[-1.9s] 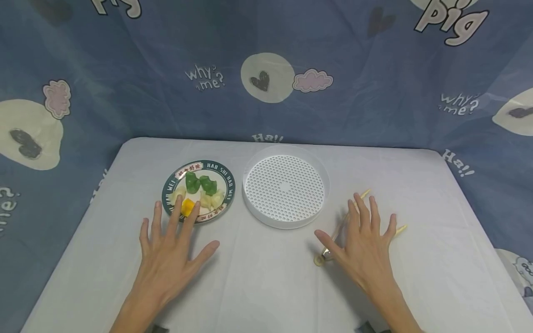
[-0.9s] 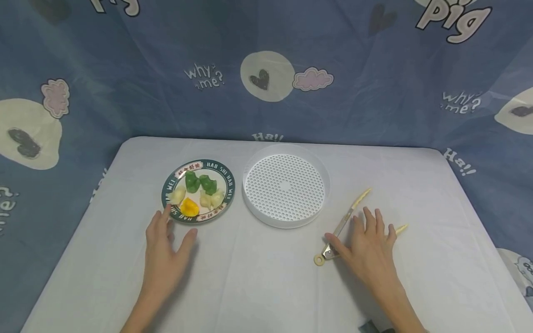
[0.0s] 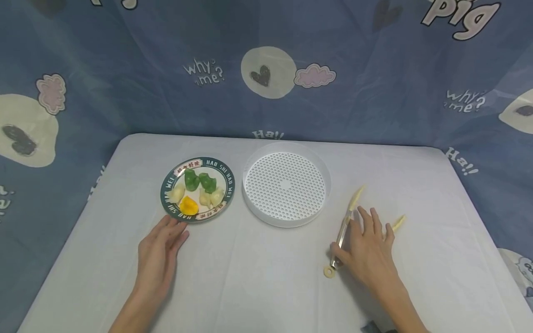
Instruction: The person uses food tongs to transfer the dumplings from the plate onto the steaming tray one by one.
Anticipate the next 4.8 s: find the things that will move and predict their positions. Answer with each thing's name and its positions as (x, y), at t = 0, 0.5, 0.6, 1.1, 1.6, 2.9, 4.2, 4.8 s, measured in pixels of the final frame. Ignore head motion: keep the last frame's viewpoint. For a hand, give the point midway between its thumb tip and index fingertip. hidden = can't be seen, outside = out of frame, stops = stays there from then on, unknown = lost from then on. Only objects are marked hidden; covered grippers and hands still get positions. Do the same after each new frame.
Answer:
metal food tongs with yellow tips: (344, 231) (348, 236) (350, 237) (358, 242) (362, 238) (375, 230) (342, 207) (313, 204)
right hand: (334, 232) (339, 239) (341, 241) (348, 245) (361, 229) (368, 234) (338, 208) (307, 206)

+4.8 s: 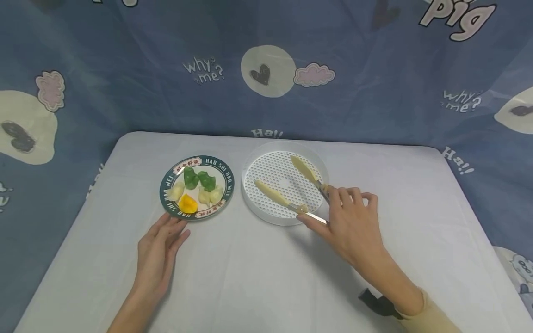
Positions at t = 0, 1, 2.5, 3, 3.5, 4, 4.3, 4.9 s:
metal food tongs with yellow tips: (313, 201) (268, 206) (243, 202) (243, 204) (246, 203) (249, 202) (253, 201) (285, 192)
white dumpling: (216, 195) (216, 195) (216, 195) (218, 198) (219, 196) (220, 192) (223, 189) (252, 174)
right hand: (306, 204) (260, 209) (239, 204) (239, 207) (241, 206) (243, 204) (247, 203) (276, 196)

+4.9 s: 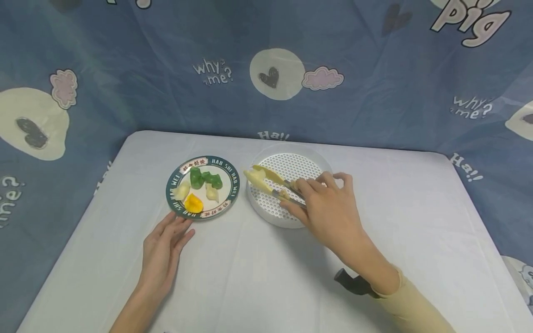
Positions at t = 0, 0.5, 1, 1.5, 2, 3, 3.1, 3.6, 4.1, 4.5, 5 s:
metal food tongs with yellow tips: (291, 194) (300, 192) (296, 192) (290, 195) (274, 201) (248, 207) stops
white dumpling: (258, 176) (270, 175) (267, 179) (282, 191) stops
right hand: (282, 199) (293, 200) (290, 197) (283, 198) (266, 206) (244, 213) (242, 213) (240, 213) (237, 208) stops

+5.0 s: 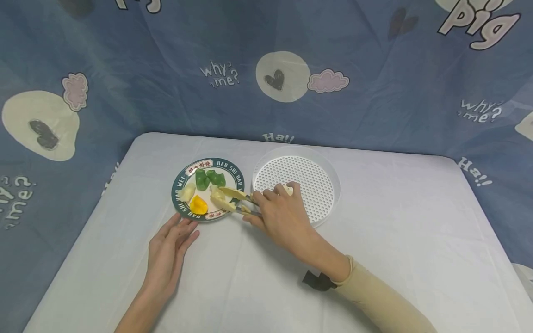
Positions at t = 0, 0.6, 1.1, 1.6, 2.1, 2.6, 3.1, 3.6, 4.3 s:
metal food tongs with yellow tips: (251, 205) (259, 202) (276, 194) (285, 192) (294, 191) (296, 192) (292, 194) (274, 203) (250, 213)
white dumpling: (218, 194) (223, 188) (240, 178) (250, 174) (259, 172) (261, 174) (275, 194) stops
right hand: (244, 210) (252, 205) (269, 201) (279, 201) (287, 199) (289, 201) (285, 196) (265, 206) (243, 218)

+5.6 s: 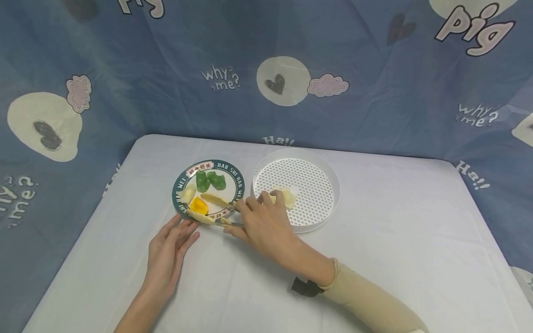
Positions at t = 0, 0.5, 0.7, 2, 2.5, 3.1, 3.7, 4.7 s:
metal food tongs with yellow tips: (233, 215) (233, 217) (233, 216) (244, 211) (257, 206) (280, 194) (293, 188) (296, 190)
yellow dumpling: (199, 207) (200, 206) (200, 206) (212, 200) (223, 192) (246, 175) (262, 168) (266, 170)
right hand: (227, 219) (226, 222) (226, 221) (238, 215) (250, 211) (272, 200) (286, 193) (289, 194)

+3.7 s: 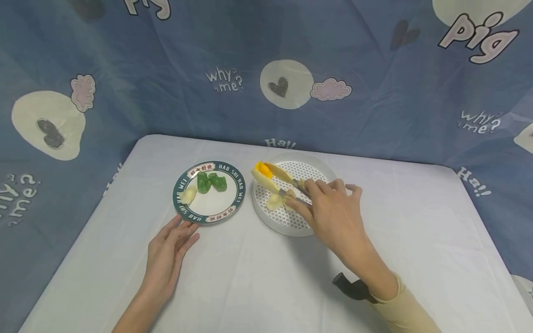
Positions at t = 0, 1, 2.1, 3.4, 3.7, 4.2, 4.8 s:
metal food tongs with yellow tips: (295, 191) (297, 193) (278, 197) (251, 199) (249, 196) (245, 194) (244, 194)
yellow dumpling: (264, 170) (268, 173) (259, 192) stops
right hand: (288, 196) (290, 197) (270, 198) (245, 205) (244, 202) (240, 198) (237, 197)

